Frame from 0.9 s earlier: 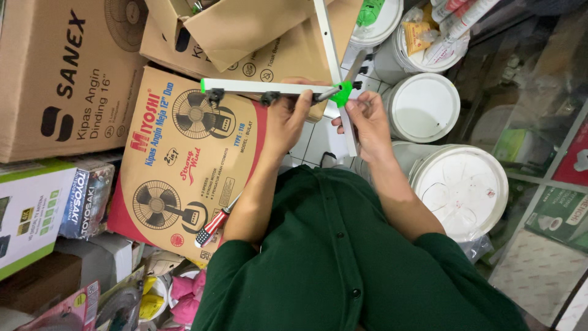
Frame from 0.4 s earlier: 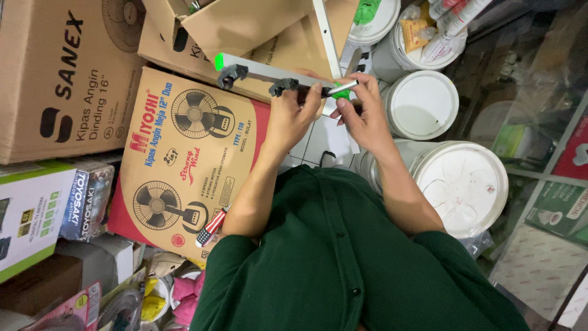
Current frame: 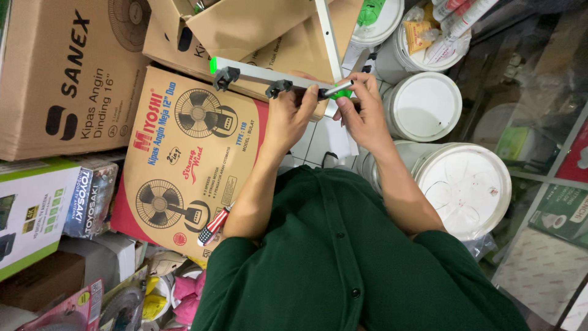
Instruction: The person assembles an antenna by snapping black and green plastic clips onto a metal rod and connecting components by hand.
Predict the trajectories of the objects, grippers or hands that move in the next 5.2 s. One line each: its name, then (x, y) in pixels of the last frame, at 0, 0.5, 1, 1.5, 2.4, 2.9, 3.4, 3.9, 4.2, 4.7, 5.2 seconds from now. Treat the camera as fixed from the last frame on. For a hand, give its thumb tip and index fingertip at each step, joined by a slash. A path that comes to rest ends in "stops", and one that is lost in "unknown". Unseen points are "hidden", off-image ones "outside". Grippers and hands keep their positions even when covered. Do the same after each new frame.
left hand: (315, 87)/(314, 86) (314, 89)/(317, 92) (313, 91)/(313, 89) (313, 90)/(313, 90) (319, 83)/(322, 87) (318, 81)/(322, 87) (319, 81)/(322, 86) (325, 82)/(326, 84) (327, 83)/(328, 88) (317, 86)/(322, 80) (313, 84)/(325, 81)

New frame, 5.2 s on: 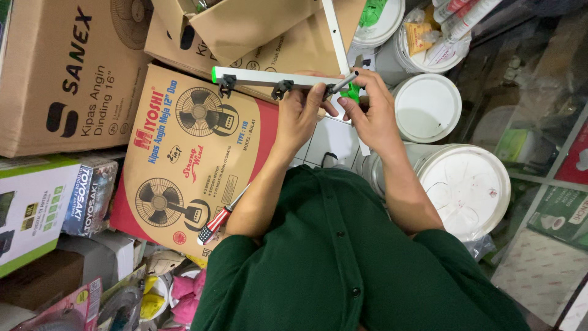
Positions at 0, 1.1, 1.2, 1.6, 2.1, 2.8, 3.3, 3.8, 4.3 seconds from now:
left hand: (319, 83)/(331, 81) (321, 89)/(322, 82) (320, 88)/(324, 84) (326, 87)/(332, 86) (332, 88)/(334, 86) (332, 90)/(333, 84) (323, 91)/(328, 86) (310, 95)/(316, 90) (314, 98)/(322, 93)
right hand: (342, 99)/(349, 80) (349, 98)/(353, 79) (350, 98)/(353, 80) (347, 104)/(359, 74) (363, 87)/(356, 81) (357, 90)/(364, 67) (378, 102)/(368, 103) (348, 97)/(342, 105) (345, 100)/(338, 103)

